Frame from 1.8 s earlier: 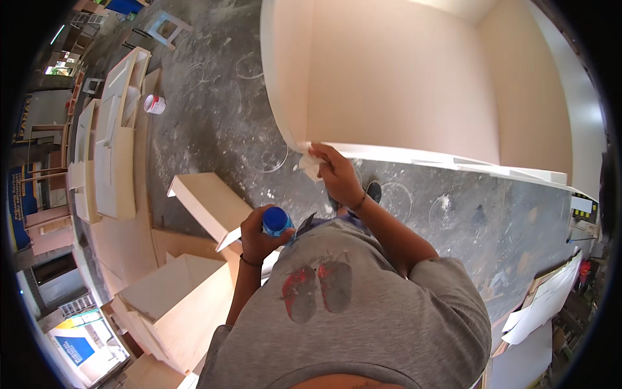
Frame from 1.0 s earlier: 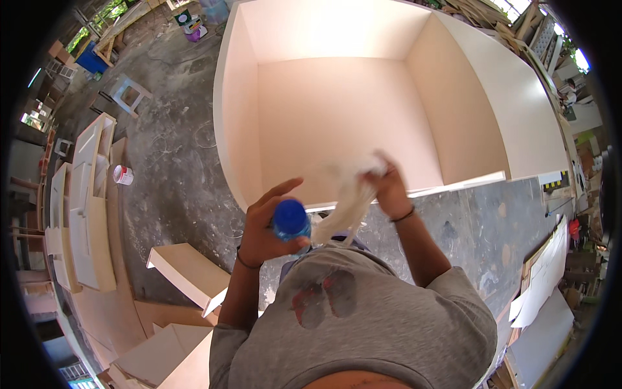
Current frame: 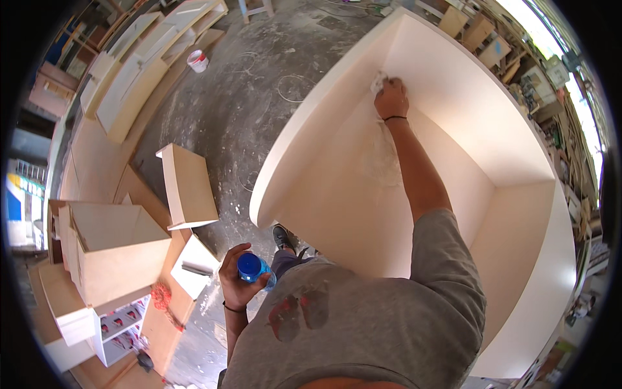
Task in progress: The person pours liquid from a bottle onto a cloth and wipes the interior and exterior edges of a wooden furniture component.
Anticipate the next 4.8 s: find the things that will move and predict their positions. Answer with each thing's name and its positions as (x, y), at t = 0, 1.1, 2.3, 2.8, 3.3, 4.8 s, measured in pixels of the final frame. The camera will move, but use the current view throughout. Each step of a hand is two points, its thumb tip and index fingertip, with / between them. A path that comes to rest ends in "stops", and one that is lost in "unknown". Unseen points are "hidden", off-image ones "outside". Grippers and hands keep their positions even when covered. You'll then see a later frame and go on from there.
clear blue plastic bottle with blue cap: (256, 270) (243, 278) (250, 270) (269, 259) (268, 259) (272, 267)
off-white cloth rag: (384, 131) (295, 239) (467, 214) (442, 257) (415, 278) (305, 266)
left hand: (272, 275)/(250, 255) (248, 280)/(235, 265) (254, 274)/(242, 250) (277, 272)/(274, 246) (275, 275)/(281, 251) (276, 286)/(292, 258)
right hand: (382, 91)/(384, 82) (313, 226)/(306, 217) (482, 167)/(488, 158) (443, 247)/(453, 244) (435, 257)/(452, 256) (308, 267)/(313, 258)

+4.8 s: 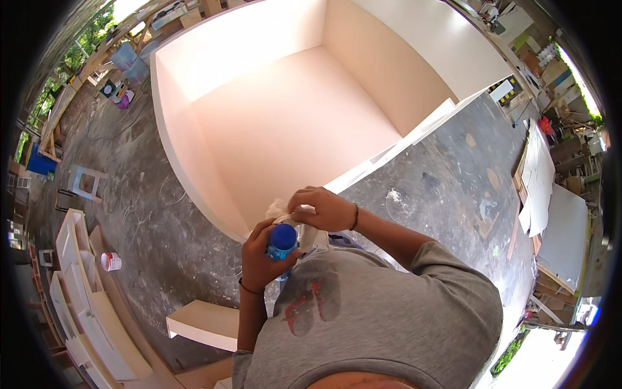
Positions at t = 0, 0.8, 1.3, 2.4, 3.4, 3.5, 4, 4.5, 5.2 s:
clear blue plastic bottle with blue cap: (282, 247) (266, 257) (261, 247) (256, 213) (297, 272) (296, 269) (298, 272) (296, 270) (306, 278)
off-white cloth rag: (296, 220) (295, 181) (284, 201) (252, 128) (294, 177) (274, 158) (272, 144) (269, 177) (268, 170)
left hand: (301, 251)/(282, 226) (287, 243)/(266, 234) (283, 220)/(254, 222) (268, 197)/(242, 207) (297, 260)/(287, 278) (295, 259)/(286, 276) (296, 260)/(287, 278) (298, 258)/(288, 274) (305, 268)/(297, 283)
right hand: (298, 217)/(291, 209) (294, 179)/(284, 168) (286, 174)/(271, 180) (223, 83)/(220, 77) (251, 200)/(243, 198) (228, 170)/(221, 167) (242, 193)/(233, 192) (267, 234)/(261, 235) (262, 231)/(257, 232)

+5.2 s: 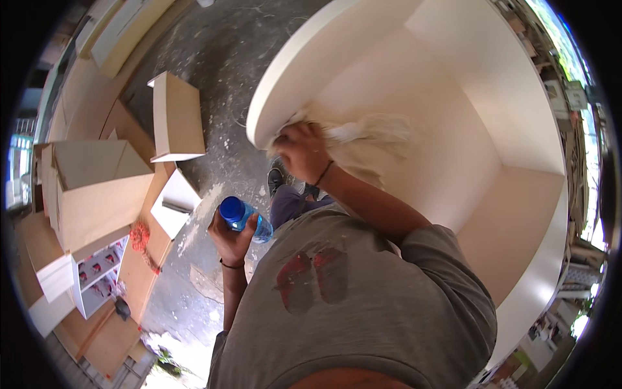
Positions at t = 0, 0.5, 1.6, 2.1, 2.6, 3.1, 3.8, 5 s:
clear blue plastic bottle with blue cap: (245, 218) (248, 217) (236, 217) (228, 209) (230, 211) (235, 207) (242, 208) (247, 210)
off-white cloth rag: (355, 139) (420, 94) (381, 111) (379, 101) (370, 102) (370, 113) (368, 115) (351, 129)
left hand: (255, 214)/(236, 208) (257, 211)/(235, 207) (244, 213)/(223, 201) (230, 204)/(212, 190) (231, 207)/(214, 193) (241, 204)/(223, 188) (251, 206)/(229, 189) (255, 207)/(234, 193)
right hand: (283, 150)/(280, 146) (368, 63)/(370, 58) (359, 84)/(358, 75) (382, 57)/(381, 50) (374, 57)/(375, 53) (377, 59)/(374, 54) (373, 61)/(371, 55) (350, 79)/(345, 72)

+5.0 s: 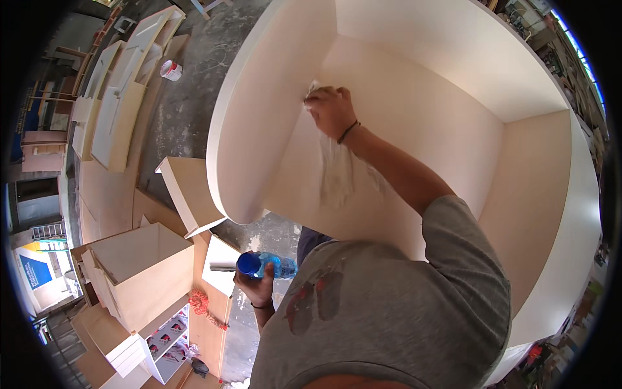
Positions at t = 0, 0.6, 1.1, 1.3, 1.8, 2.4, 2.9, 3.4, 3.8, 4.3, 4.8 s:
clear blue plastic bottle with blue cap: (266, 265) (275, 258) (278, 258) (277, 258) (276, 258) (274, 267) (270, 271) (244, 267) (218, 261) stops
off-white cloth rag: (336, 156) (358, 131) (365, 139) (365, 128) (330, 215) (329, 217) (277, 219) (291, 236) (280, 210) (292, 224) (295, 223)
left hand: (271, 261)/(253, 254) (285, 255)/(264, 246) (293, 256)/(269, 248) (293, 257)/(269, 247) (293, 257)/(270, 249) (287, 263)/(265, 256) (285, 269)/(264, 262) (256, 268)/(238, 254) (228, 267)/(215, 248) stops
right hand: (314, 109)/(308, 105) (331, 68)/(330, 63) (331, 83)/(326, 78) (332, 76)/(330, 71) (290, 184)/(285, 180) (287, 182)/(282, 179) (281, 206)/(278, 205) (304, 216)/(304, 216) (276, 216)/(275, 207) (269, 209)/(270, 196) (273, 208)/(272, 195)

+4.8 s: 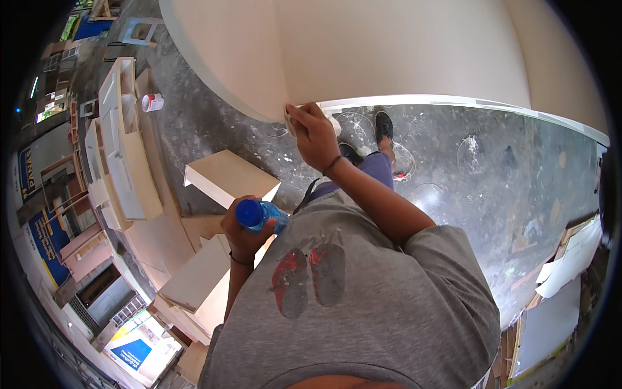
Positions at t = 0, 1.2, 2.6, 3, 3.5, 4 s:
clear blue plastic bottle with blue cap: (261, 216) (249, 219) (253, 215) (247, 226) (248, 222) (252, 225)
off-white cloth rag: (330, 124) (325, 128) (324, 130) (308, 115) (328, 126) (302, 128)
left hand: (276, 219)/(253, 198) (253, 222)/(240, 204) (260, 216)/(242, 198) (255, 226)/(238, 211) (257, 224)/(239, 207) (263, 227)/(242, 207)
right hand: (296, 121)/(288, 108) (294, 134)/(285, 120) (310, 132)/(306, 127) (305, 109)/(303, 104) (301, 111)/(299, 107) (300, 122)/(297, 115)

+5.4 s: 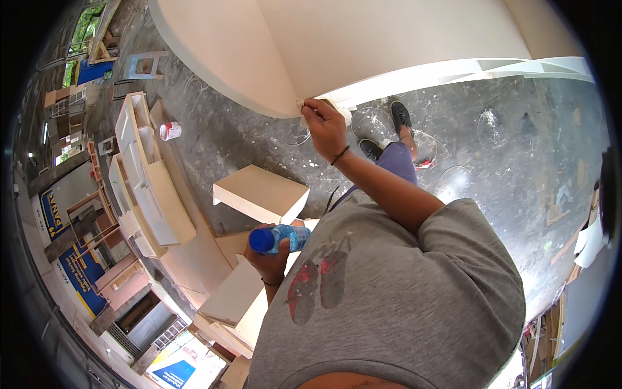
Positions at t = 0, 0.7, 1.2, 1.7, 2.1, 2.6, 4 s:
clear blue plastic bottle with blue cap: (280, 239) (283, 233) (287, 229) (286, 230) (283, 233) (283, 234) (297, 208)
off-white cloth rag: (338, 116) (355, 127) (346, 123) (347, 121) (349, 126) (345, 125) (330, 128)
left hand: (287, 238)/(263, 223) (292, 234)/(265, 217) (297, 232)/(271, 214) (296, 232)/(270, 215) (292, 234)/(268, 217) (291, 234)/(269, 219) (304, 209)/(284, 189)
right hand: (304, 108)/(304, 105) (309, 107)/(306, 105) (301, 108)/(299, 106) (304, 118)/(302, 116) (310, 122)/(305, 117) (309, 120)/(305, 115) (308, 128)/(304, 121)

